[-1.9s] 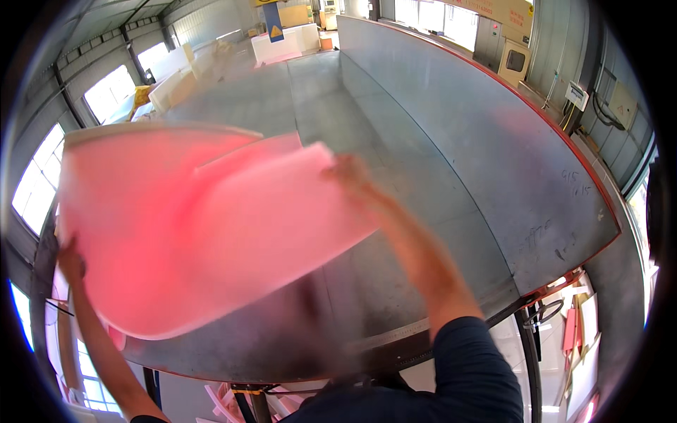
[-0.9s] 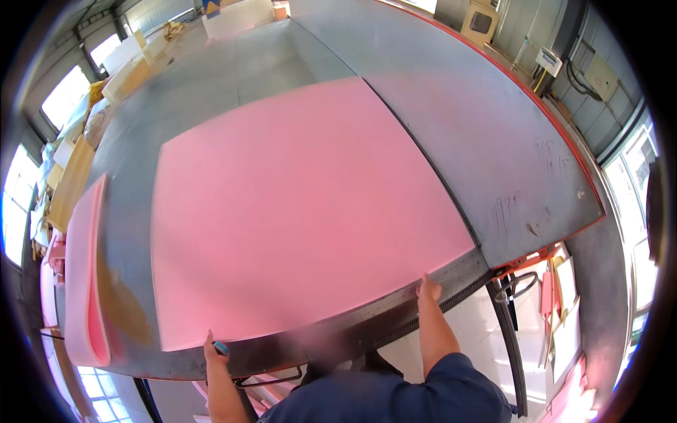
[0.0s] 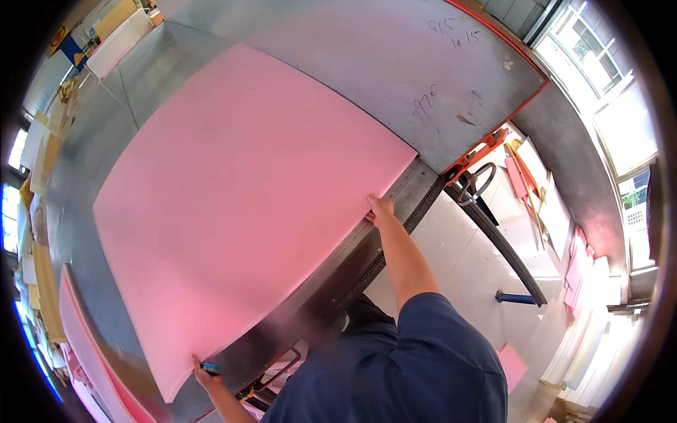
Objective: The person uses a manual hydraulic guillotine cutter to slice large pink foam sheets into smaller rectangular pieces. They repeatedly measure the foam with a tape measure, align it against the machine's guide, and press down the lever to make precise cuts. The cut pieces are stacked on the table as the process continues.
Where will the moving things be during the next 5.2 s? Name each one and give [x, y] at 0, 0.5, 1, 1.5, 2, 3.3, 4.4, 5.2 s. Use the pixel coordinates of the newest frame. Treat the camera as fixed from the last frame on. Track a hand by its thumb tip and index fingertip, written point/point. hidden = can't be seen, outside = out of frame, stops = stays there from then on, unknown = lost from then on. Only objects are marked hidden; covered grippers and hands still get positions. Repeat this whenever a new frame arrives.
large pink foam sheet: [243, 201] [243, 204] [232, 208] [225, 209] [232, 205] [237, 201] [243, 207] [217, 239]
blue tape measure: [210, 368] [217, 369] [229, 368] [237, 366] [230, 366] [232, 363] [235, 363] [248, 352]
left hand: [191, 352]/[196, 356] [199, 354]/[204, 356] [211, 354]/[214, 356] [218, 354]/[220, 355] [212, 354]/[215, 354] [214, 351]/[219, 353] [220, 352]/[225, 352] [230, 344]/[232, 344]
right hand: [368, 195]/[369, 197] [371, 195]/[374, 196] [374, 194]/[376, 195] [374, 192]/[377, 193] [372, 194]/[375, 195] [376, 195]/[381, 196] [371, 200]/[375, 206] [349, 221]/[354, 216]

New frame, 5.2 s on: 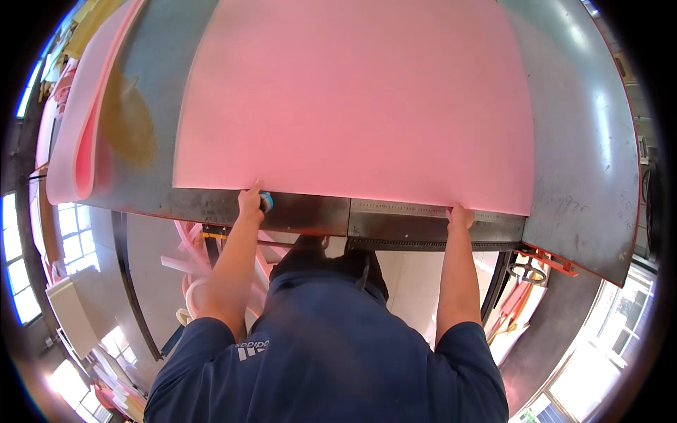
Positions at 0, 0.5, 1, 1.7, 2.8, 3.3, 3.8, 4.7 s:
large pink foam sheet: [360, 90] [345, 89] [378, 50] [402, 62] [391, 45] [396, 49] [412, 55] [426, 83]
grey metal sliding cutter table: [338, 42] [338, 42] [338, 42] outside outside outside outside [429, 23]
left hand: [259, 179]/[257, 180] [247, 179]/[246, 185] [269, 176]/[232, 161] [266, 166]/[232, 147] [273, 157]/[236, 136] [271, 147]/[237, 127] [269, 140]/[238, 115] [303, 218]/[300, 197]
right hand: [455, 197]/[458, 197] [427, 188]/[445, 180] [423, 186]/[444, 177] [416, 177]/[437, 167] [424, 176]/[446, 166] [425, 173]/[447, 164] [423, 169]/[447, 161] [429, 158]/[451, 154]

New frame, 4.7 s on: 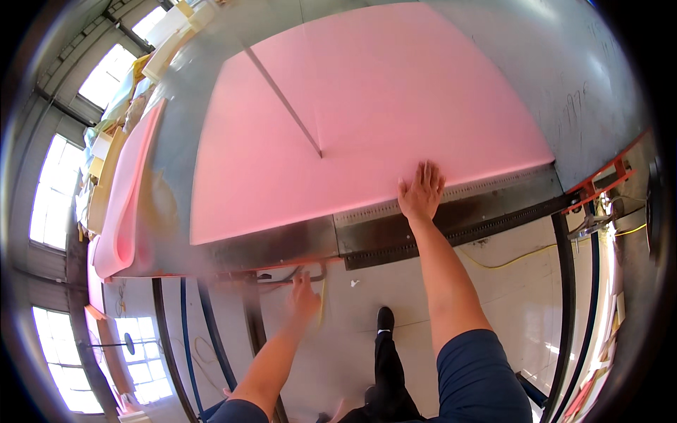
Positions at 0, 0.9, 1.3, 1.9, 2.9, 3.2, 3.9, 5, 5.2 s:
large pink foam sheet: [354, 116] [365, 120] [355, 99] [343, 97] [321, 114] [332, 92] [354, 75] [385, 0] hidden
grey metal sliding cutter table: [317, 69] [318, 69] [310, 64] [291, 63] [271, 76] [293, 56] [290, 44] [329, 103] [329, 103]
left hand: [317, 296]/[307, 276] [309, 289]/[304, 276] [312, 290]/[307, 278] [321, 298]/[317, 290] [336, 299]/[332, 283] [338, 305]/[330, 289] [339, 294]/[334, 289] [295, 152]/[303, 152] [281, 140]/[323, 127]
right hand: [404, 181]/[424, 163] [403, 185]/[423, 166] [403, 185]/[423, 166] [407, 193]/[424, 171] [417, 190]/[428, 169] [422, 178]/[434, 155] [425, 181]/[430, 166] unknown

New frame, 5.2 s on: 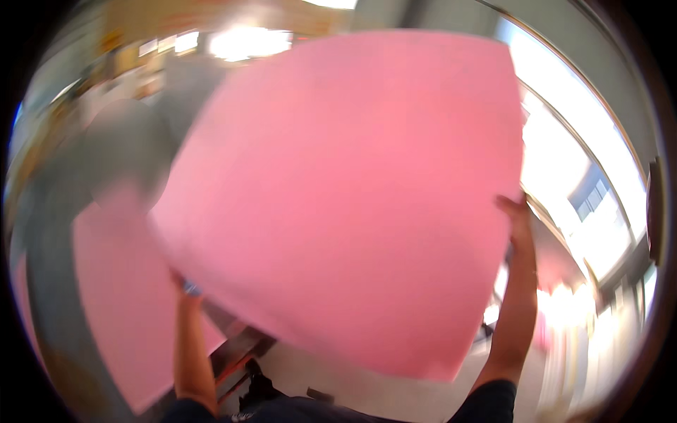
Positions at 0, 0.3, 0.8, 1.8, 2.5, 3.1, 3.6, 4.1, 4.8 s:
large pink foam sheet: [354, 196] [497, 330] outside outside hidden hidden hidden hidden hidden
blue tape measure: [190, 288] [311, 360] [504, 394] [450, 422] outside [329, 365] [330, 193] [411, 129] [410, 126]
red-edged metal guide fence: [262, 114] [262, 114] [262, 114] [262, 114] [262, 114] [262, 114] [262, 114] [306, 140] [303, 167]
metal handwheel: [389, 230] [389, 230] [389, 230] [389, 230] [389, 230] [389, 230] [382, 251] [386, 262] [392, 240]
left hand: [171, 272]/[193, 258] [365, 325]/[361, 303] [516, 388]/[525, 378] outside outside [331, 361]/[324, 360] [340, 191]/[327, 187] [411, 139]/[406, 124] [408, 143]/[402, 123]
right hand: [493, 196]/[492, 187] [541, 355]/[545, 345] outside unknown

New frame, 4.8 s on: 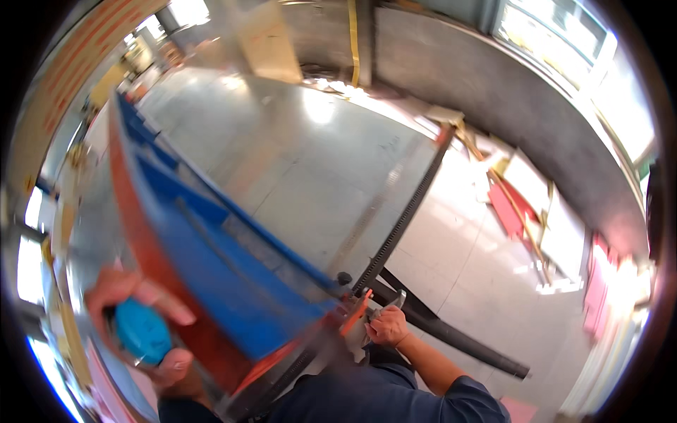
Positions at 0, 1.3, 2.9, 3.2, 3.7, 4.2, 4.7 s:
narrow pink foam piece: [152, 334] [152, 334] outside [75, 187] [192, 253] [241, 284] [230, 278]
blue tape measure: [141, 331] hidden hidden hidden [284, 269] [259, 356] [250, 391]
red-edged metal guide fence: [196, 238] [247, 77] stops
metal handwheel: [385, 310] hidden [486, 191] stops
left hand: [216, 323]/[162, 265] [249, 368]/[244, 367] unknown
right hand: [373, 322]/[379, 325] [353, 289]/[353, 286] [124, 404]/[117, 392] [169, 337]/[170, 327] [274, 279]/[269, 276] [292, 265]/[294, 263] [286, 251]/[291, 243]

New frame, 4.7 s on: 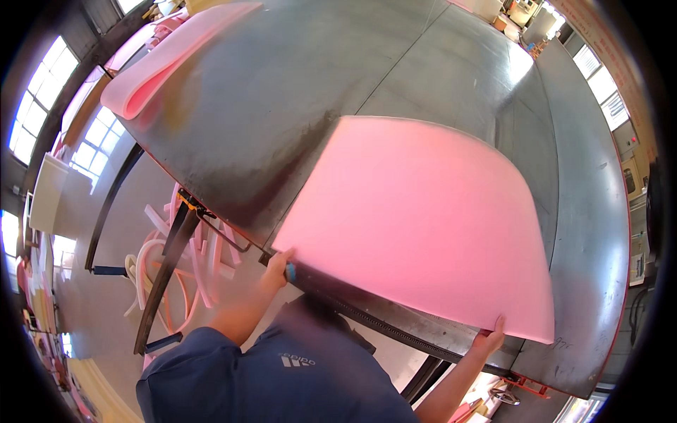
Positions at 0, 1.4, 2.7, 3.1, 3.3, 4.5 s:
narrow pink foam piece: [423, 217] [415, 216] [423, 234] stops
blue tape measure: [290, 272] hidden [261, 218] [258, 214] [258, 215] hidden
left hand: [291, 248]/[291, 249] [291, 207]/[286, 209] [276, 202]/[275, 199] stops
right hand: [503, 310]/[502, 306] [437, 303]/[432, 304] [431, 302]/[421, 301] [438, 301]/[433, 303] stops

